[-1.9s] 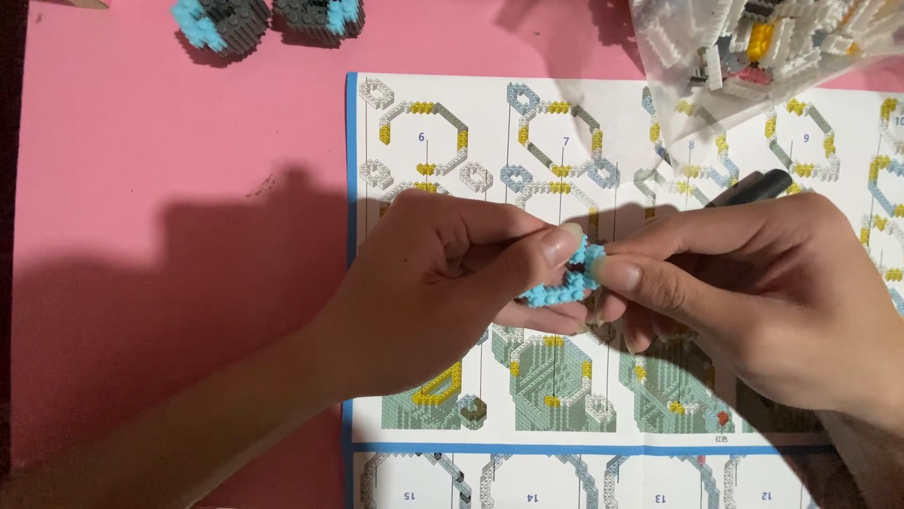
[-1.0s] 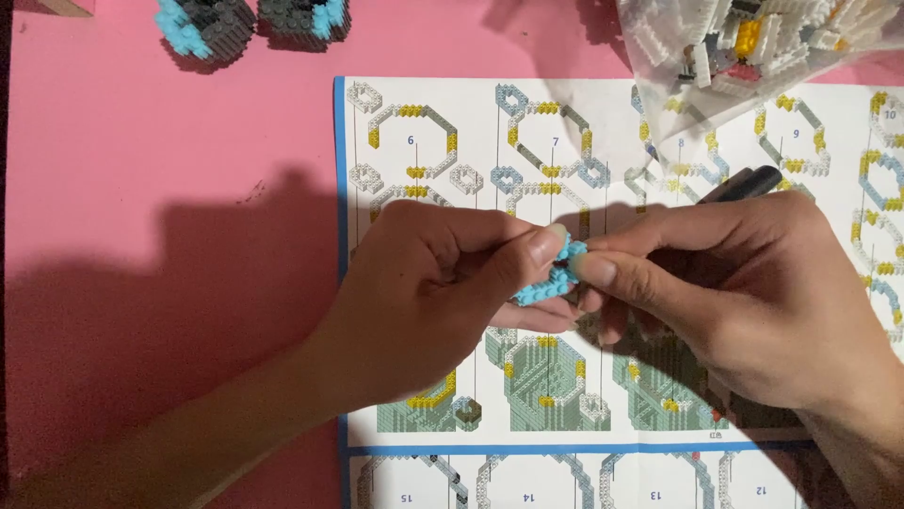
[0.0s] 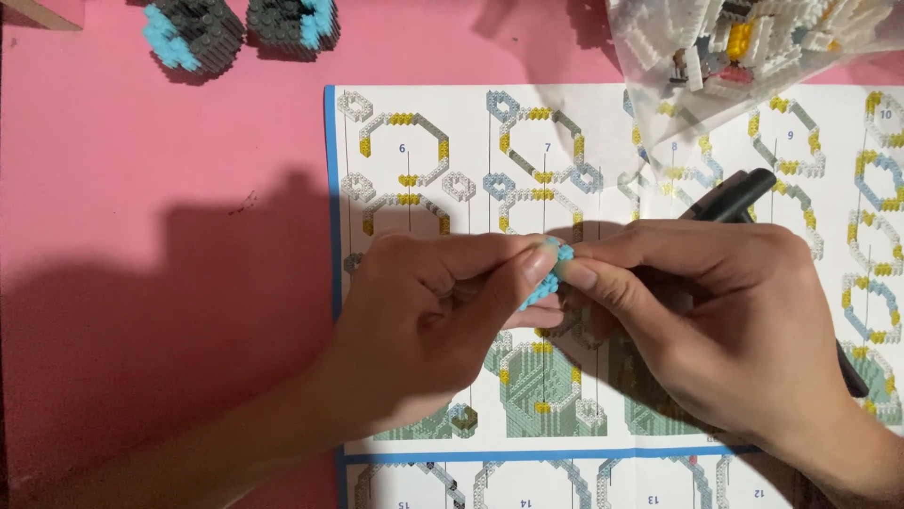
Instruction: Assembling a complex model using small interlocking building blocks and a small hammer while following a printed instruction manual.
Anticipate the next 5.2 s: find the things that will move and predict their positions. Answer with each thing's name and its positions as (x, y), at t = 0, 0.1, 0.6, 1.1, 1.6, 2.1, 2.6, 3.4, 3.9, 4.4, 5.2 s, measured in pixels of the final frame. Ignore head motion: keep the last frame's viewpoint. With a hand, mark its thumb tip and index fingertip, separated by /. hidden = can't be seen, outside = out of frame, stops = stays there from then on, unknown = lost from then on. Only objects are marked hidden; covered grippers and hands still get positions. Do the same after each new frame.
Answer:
light blue block ring assembly: (545, 273) (545, 274) (553, 270) (548, 297) (556, 302) (559, 297) (556, 291) (554, 293) (552, 292) (554, 289) (555, 300)
small black hammer: (781, 276) (781, 276) (781, 276) (781, 276) (853, 355) (781, 364) (742, 362) (740, 390) (657, 380) (639, 375) (677, 350)
left hand: (541, 265)/(572, 286) (540, 262)/(568, 295) (585, 324)/(573, 218) (564, 355)/(563, 255) (556, 334)/(569, 285) (541, 329)/(574, 273) (533, 317)/(570, 265) (533, 315)/(567, 267) (532, 316)/(565, 267) (532, 319)/(562, 271) (537, 327)/(560, 276)
right hand: (566, 265)/(555, 269) (565, 264)/(552, 263) (608, 264)/(581, 265) (851, 290)/(858, 247) (854, 370)/(864, 363) (771, 408)/(786, 382) (752, 403)/(764, 382) (756, 434)/(766, 411) (706, 431)/(720, 411) (697, 432)/(707, 413) (713, 406)/(727, 384)

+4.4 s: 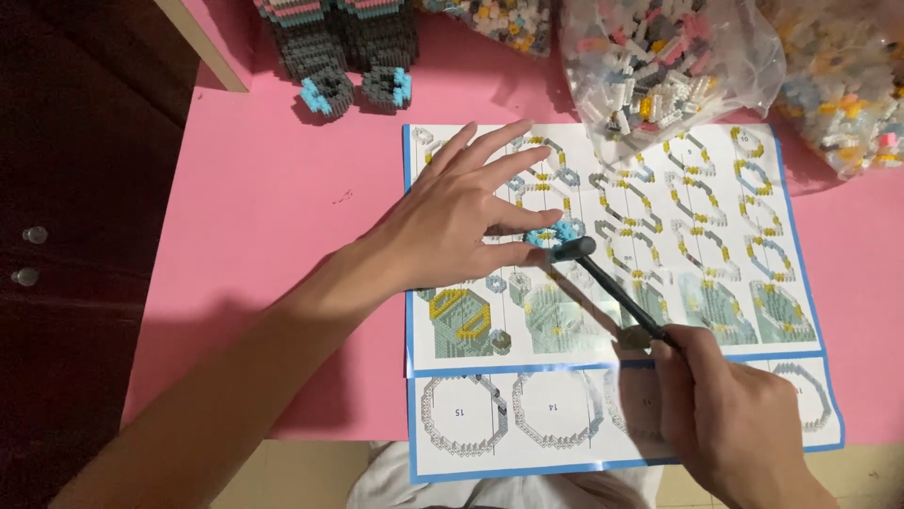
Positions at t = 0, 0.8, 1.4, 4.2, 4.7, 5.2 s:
light blue block ring assembly: (554, 236) (555, 243) (567, 204) (499, 156) (499, 153) (508, 164)
small black hammer: (616, 291) (638, 273) (724, 252) (710, 273) stops
left hand: (541, 256)/(557, 226) (545, 260)/(556, 229) (561, 234)/(569, 179) (525, 162)/(510, 172) (522, 157)/(511, 173) (540, 161)/(548, 174)
right hand: (668, 357)/(674, 344) (676, 335)/(684, 322) (770, 304)/(763, 302) unknown

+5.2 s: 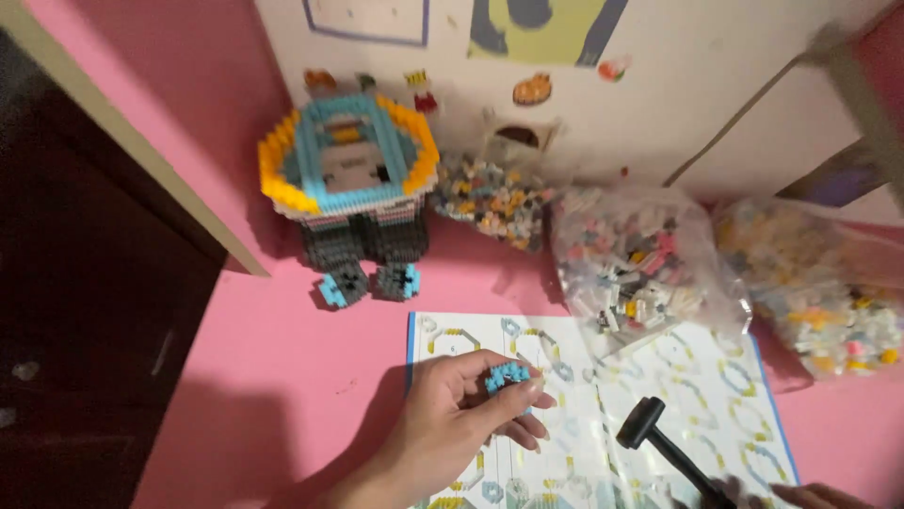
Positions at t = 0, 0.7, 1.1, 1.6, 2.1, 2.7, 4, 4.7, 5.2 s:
light blue block ring assembly: (507, 378) (529, 403) (530, 401) (522, 385) (511, 275) (512, 272) (509, 271) (485, 297) (511, 360)
left hand: (536, 384)/(542, 388) (559, 406)/(542, 437) (562, 410)/(554, 434) (547, 384)/(555, 380) (521, 274)/(522, 284) (537, 272)/(527, 301) (526, 266)/(524, 286) (524, 305)/(533, 306) (585, 368)/(575, 365)

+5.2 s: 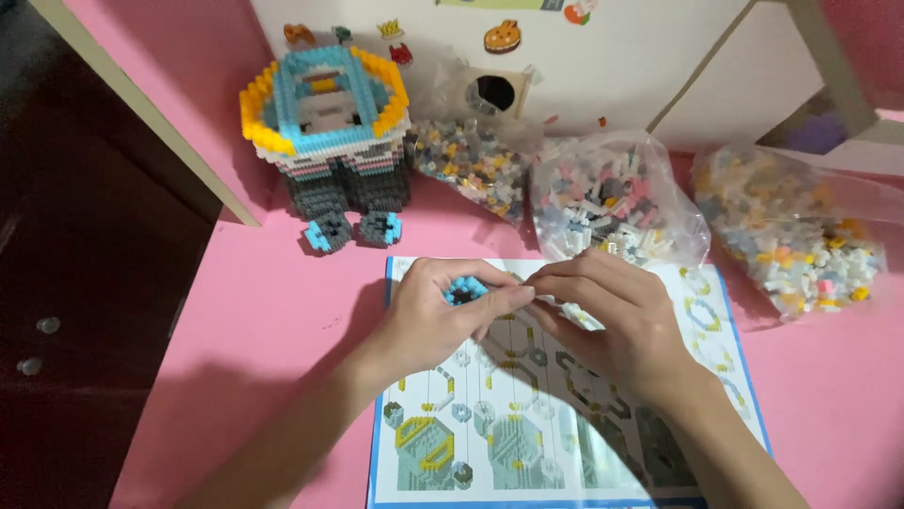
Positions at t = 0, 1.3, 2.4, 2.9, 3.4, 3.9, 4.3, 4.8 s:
light blue block ring assembly: (465, 291) hidden (464, 294) (468, 299) (475, 308) stops
tiny light blue block: hidden hidden (540, 309) (513, 308) (515, 322) (517, 314) stops
left hand: (529, 293)/(527, 295) (528, 122)/(491, 122) (480, 292)/(495, 301) (479, 298)/(497, 298) (487, 311)/(508, 317) (491, 315)/(512, 316) (489, 312)/(505, 321) (491, 311)/(494, 334)
right hand: (529, 300)/(534, 294) (513, 376)/(535, 373) (528, 315)/(530, 297) (518, 322)/(510, 294) (516, 335)/(515, 311) (517, 325)/(516, 294) (509, 329)/(511, 319) (508, 333)/(505, 308)

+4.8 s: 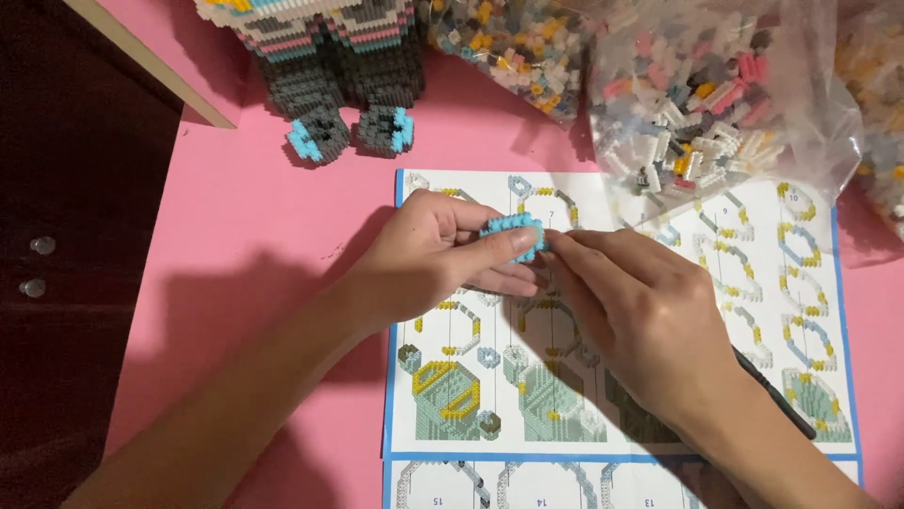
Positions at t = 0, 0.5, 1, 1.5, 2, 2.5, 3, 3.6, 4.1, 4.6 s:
light blue block ring assembly: (514, 238) (500, 230) (505, 255) (508, 257) (508, 257) (512, 257) (514, 258) (509, 258) (508, 259) (543, 297)
tiny light blue block: (562, 235) (561, 231) (544, 258) (544, 261) (543, 262) (546, 260) (547, 257) (539, 259) hidden hidden
left hand: (534, 241)/(534, 268) (520, 226)/(540, 234) (533, 250)/(537, 289) (531, 252)/(536, 287) (533, 255)/(533, 293) (534, 251)/(532, 294) (535, 249)/(537, 290) (529, 255)/(528, 285) (529, 255)/(532, 287) (552, 283)/(535, 314)
right hand: (552, 266)/(550, 235) (578, 240)/(560, 231) (562, 260)/(543, 259) (560, 262)/(543, 272) (558, 264)/(539, 270) (559, 261)/(545, 278) (561, 258)/(545, 277) (550, 258)/(534, 271) (546, 260)/(533, 265) (656, 196)/(623, 226)

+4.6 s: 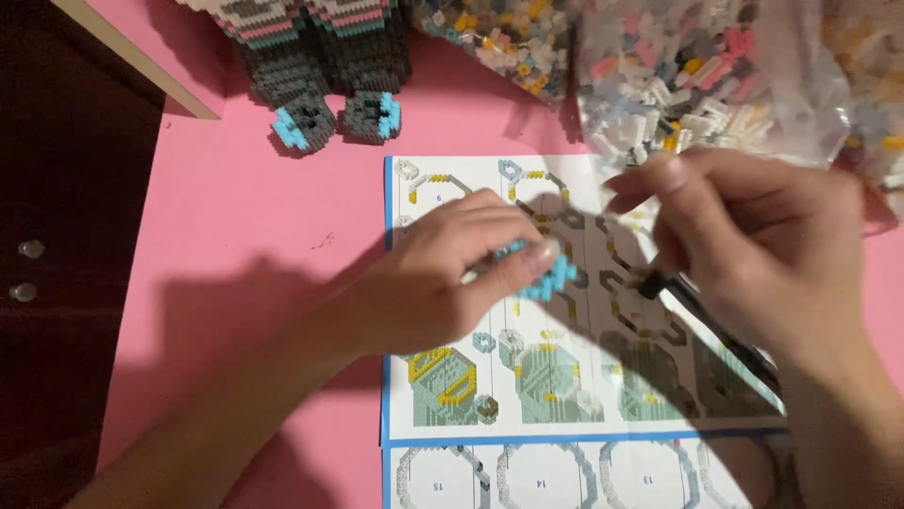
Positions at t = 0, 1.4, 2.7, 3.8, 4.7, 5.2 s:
light blue block ring assembly: (538, 271) (558, 334) stops
small black hammer: (716, 334) (697, 379) (661, 387) (687, 380) (661, 384) (674, 361)
left hand: (546, 254)/(531, 290) (550, 317)/(560, 310) (552, 320)/(560, 307) (548, 352)/(551, 309) (540, 369)/(555, 310) (533, 373)/(554, 316)
right hand: (648, 163)/(616, 197) (768, 463)/(772, 454) (714, 466)/(716, 473) (789, 477)/(733, 492) (745, 478)/(708, 489) (761, 458)/(709, 474)

